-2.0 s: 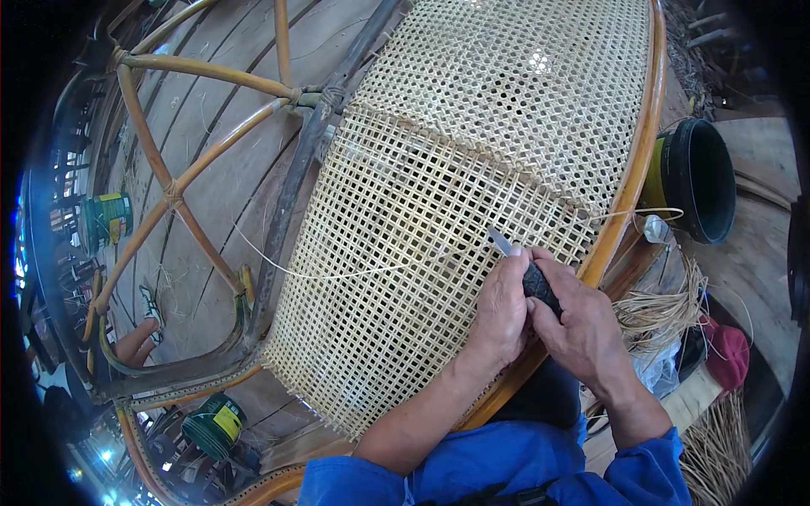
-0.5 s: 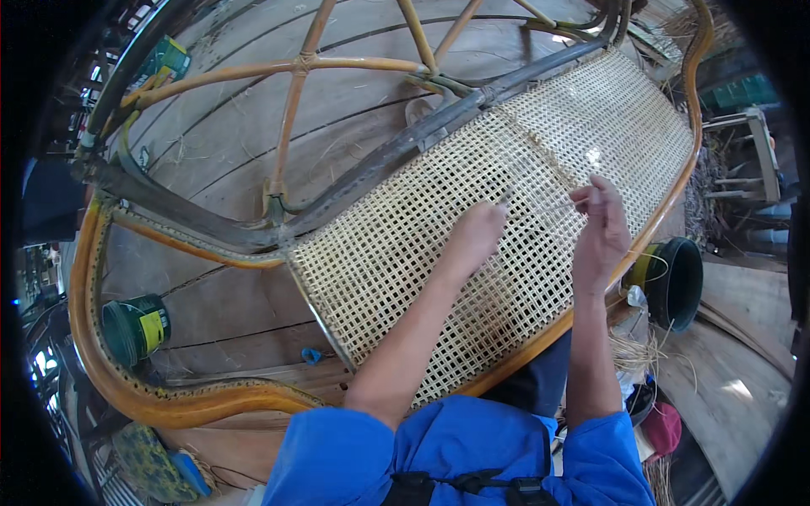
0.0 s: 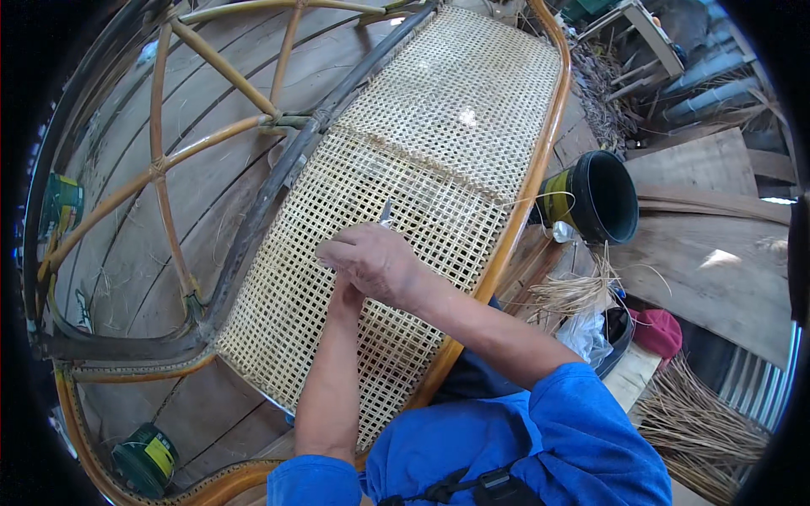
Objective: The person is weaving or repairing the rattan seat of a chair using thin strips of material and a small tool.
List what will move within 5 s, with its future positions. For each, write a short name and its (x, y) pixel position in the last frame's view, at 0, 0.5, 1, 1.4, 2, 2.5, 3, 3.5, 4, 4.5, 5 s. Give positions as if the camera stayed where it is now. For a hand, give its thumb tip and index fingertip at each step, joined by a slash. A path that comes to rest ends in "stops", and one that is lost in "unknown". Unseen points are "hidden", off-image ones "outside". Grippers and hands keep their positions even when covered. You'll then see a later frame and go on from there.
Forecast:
small knife with black wrapped handle: (381, 220) (340, 228) (329, 243) (305, 232) (301, 216) (325, 205) (308, 214) (312, 219) (361, 233) (276, 248) (303, 205)
thin rattan strip: hidden (457, 218) (464, 220) (386, 248) (385, 234) (388, 241) (380, 239) (350, 225) (372, 243) (361, 244) (362, 246)
left hand: (389, 251)/(387, 226) (349, 234)/(355, 235) (331, 247)/(326, 250) (345, 236)/(344, 238) (341, 235)/(347, 234) (356, 236)/(359, 231) (353, 237)/(350, 233) (318, 236)/(300, 229) (351, 246)/(343, 243) (327, 241)/(325, 247) (342, 250)/(348, 242)
right hand: (338, 264)/(325, 254) (382, 229)/(381, 228) (392, 245)/(405, 253) (392, 245)/(405, 252) (399, 232)/(400, 237) (387, 244)/(399, 253) (378, 239)/(389, 247) (364, 234)/(369, 220) (378, 237)/(374, 230) (366, 245)/(377, 252) (370, 245)/(381, 251)

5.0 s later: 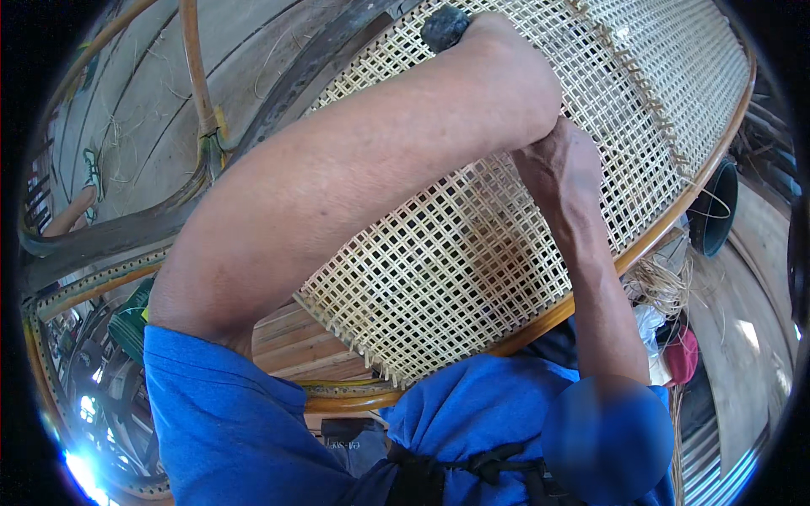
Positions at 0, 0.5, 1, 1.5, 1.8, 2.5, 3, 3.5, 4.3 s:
small knife with black wrapped handle: (449, 32) (408, 51) (304, 61) (357, 70) (426, 33) (306, 57) (300, 61) (426, 18) (333, 73)
thin rattan strip: (508, 126) (505, 129) (476, 108) (489, 118) (483, 115) (469, 109) stops
left hand: (496, 124)/(502, 114) (488, 104)/(477, 99) (440, 86)/(405, 80) (451, 101)/(435, 101) (474, 117)/(483, 117) (424, 95)/(396, 86) (409, 90)/(395, 93) (484, 103)/(494, 102) (415, 98)/(411, 92)
right hand: (524, 130)/(531, 143) (515, 140)/(518, 140) (529, 126)/(536, 134) (499, 119)/(510, 133) (515, 134)/(525, 144) (512, 120)/(520, 117) (489, 113)/(499, 138) (494, 122)/(507, 143) (492, 103)/(504, 108)

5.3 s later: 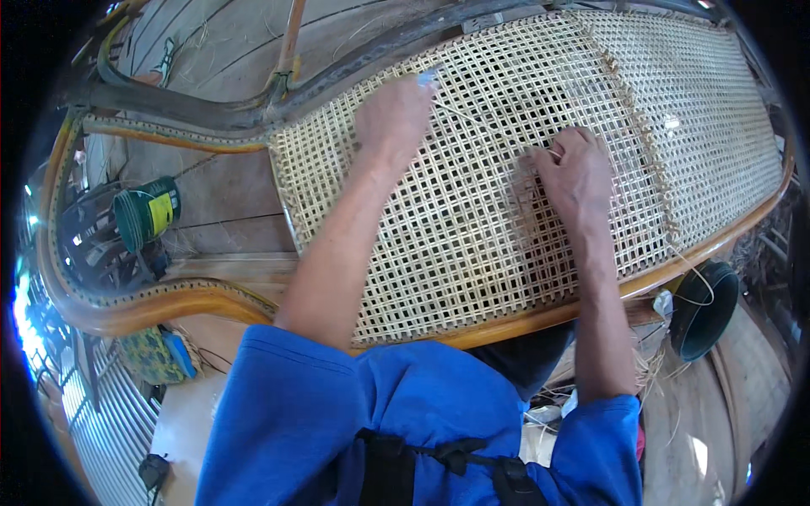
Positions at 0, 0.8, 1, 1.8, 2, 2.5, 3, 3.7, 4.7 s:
small knife with black wrapped handle: (418, 82) (390, 82) (404, 79) (356, 129) stops
thin rattan strip: (483, 124) hidden hidden (393, 102) (399, 96) stops
left hand: (438, 83)/(417, 105) (394, 78)/(383, 85) (410, 81)/(398, 85) (383, 84)/(377, 101) stops
right hand: (536, 150)/(558, 161) (550, 157)/(559, 148) (566, 151)/(581, 133) (406, 102)/(418, 106) (409, 97)/(422, 104) stops

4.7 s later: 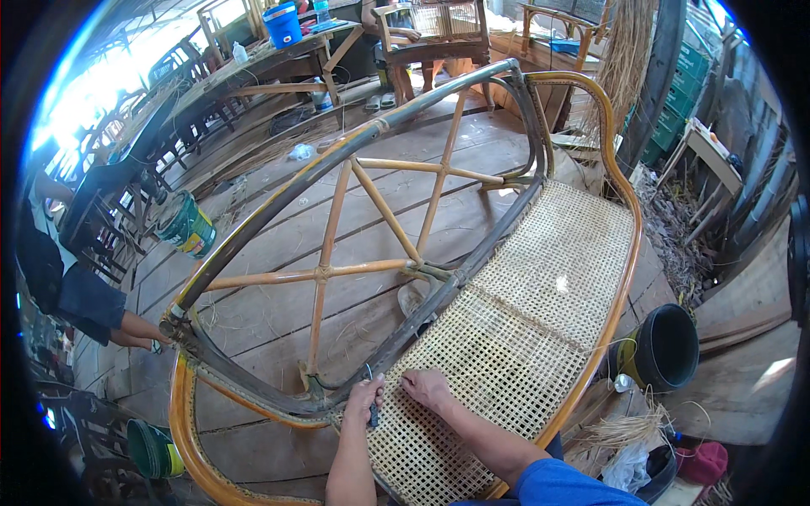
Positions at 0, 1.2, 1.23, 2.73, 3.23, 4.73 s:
small knife with black wrapped handle: (373, 405) (422, 361) (424, 365) (403, 360) (383, 343) hidden
thin rattan strip: (392, 379) (446, 357) (447, 359) (460, 374) (443, 367) (438, 372)
left hand: (382, 375)/(381, 387) (417, 360)/(413, 367) (421, 364)/(416, 371) (442, 372)/(441, 373) (423, 366)/(420, 361) (431, 375)/(423, 371)
right hand: (402, 379)/(408, 381) (458, 361)/(459, 367) (459, 361)/(461, 367) (470, 374)/(476, 381) (446, 369)/(454, 375) (444, 380)/(446, 390)

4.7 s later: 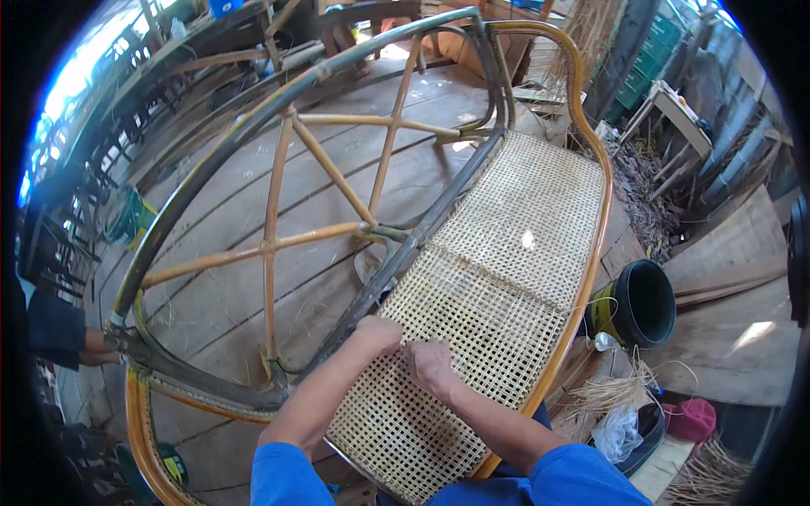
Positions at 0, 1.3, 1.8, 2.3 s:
small knife with black wrapped handle: hidden (359, 364) (370, 344) (367, 341)
left hand: (397, 347)/(388, 345) (368, 335)/(366, 342) (380, 340)/(374, 353) (371, 341)/(365, 344)
right hand: (412, 352)/(415, 363) (414, 361)/(409, 354) (414, 352)/(412, 349) (415, 348)/(415, 344)

